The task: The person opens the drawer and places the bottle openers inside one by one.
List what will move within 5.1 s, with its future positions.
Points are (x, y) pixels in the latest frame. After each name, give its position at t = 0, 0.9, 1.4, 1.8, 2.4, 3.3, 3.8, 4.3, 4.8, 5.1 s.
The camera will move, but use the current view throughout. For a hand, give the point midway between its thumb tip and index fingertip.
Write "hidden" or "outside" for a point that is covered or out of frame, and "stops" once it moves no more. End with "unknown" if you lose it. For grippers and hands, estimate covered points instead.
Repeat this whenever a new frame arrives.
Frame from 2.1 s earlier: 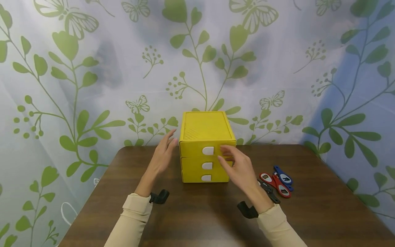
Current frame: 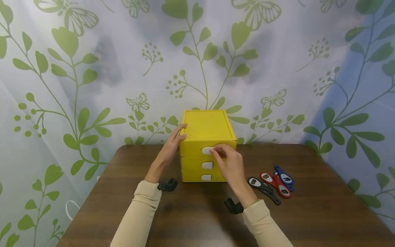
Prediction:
yellow top drawer with white tab: (207, 149) (208, 154) (209, 157) (209, 160) (210, 165) (210, 170) stops
right hand: (214, 151) (216, 158) (216, 166) (217, 172) (219, 184) (229, 190) (244, 179) (259, 164) (263, 161) (261, 166)

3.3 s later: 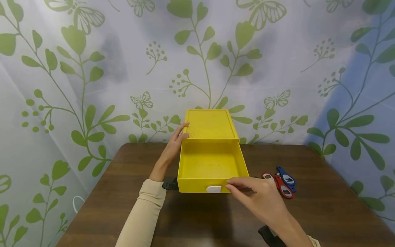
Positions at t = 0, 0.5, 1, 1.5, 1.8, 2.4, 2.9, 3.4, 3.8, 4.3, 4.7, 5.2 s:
black bottle opener: (261, 184) (261, 184) (261, 184) (261, 184) (261, 184) (256, 182) (257, 182) (257, 178) (256, 168) (255, 156) (248, 152) (233, 157)
right hand: (231, 188) (246, 178) (261, 164) (265, 161) (263, 166) (258, 180) (258, 183) (257, 178) (257, 168) (255, 155) (249, 152) (233, 158)

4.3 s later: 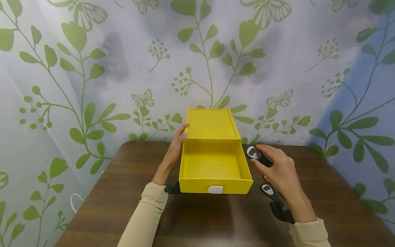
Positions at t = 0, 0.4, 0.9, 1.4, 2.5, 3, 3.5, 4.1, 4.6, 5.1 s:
black bottle opener: (258, 156) (251, 153) (236, 157) (232, 157) (229, 159) (221, 177) stops
right hand: (258, 155) (252, 152) (236, 158) (231, 158) (227, 158) (228, 157) (241, 155) (259, 159) (268, 170) (269, 179)

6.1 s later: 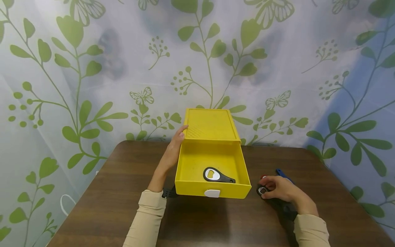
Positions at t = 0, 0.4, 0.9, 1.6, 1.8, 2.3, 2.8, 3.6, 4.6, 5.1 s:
black bottle opener: (266, 193) (266, 193) (264, 190) (265, 173) (265, 166) (258, 158) (245, 156) (237, 149) (227, 153) (227, 154)
right hand: (264, 192) (262, 192) (261, 188) (263, 168) (264, 161) (258, 155) (247, 151) (239, 149) (228, 150) (228, 151)

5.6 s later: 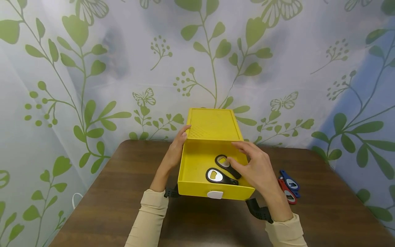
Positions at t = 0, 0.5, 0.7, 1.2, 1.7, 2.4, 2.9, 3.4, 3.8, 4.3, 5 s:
yellow top drawer with white tab: (215, 173) (215, 173) (215, 173) (215, 173) (215, 173) (215, 173) (215, 171) (215, 165) (215, 161) (214, 156) (213, 150)
right hand: (233, 153) (236, 152) (238, 155) (238, 175) (233, 199) (227, 201) (224, 196) (224, 185) (223, 175) (222, 164) (221, 155)

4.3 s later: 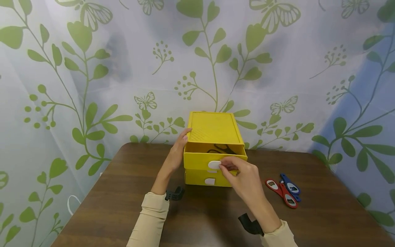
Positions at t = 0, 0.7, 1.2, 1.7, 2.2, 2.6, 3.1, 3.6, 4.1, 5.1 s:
right hand: (223, 166) (222, 158) (222, 157) (220, 167) (218, 170) (218, 173) (220, 183) (222, 193) (222, 195) (223, 196)

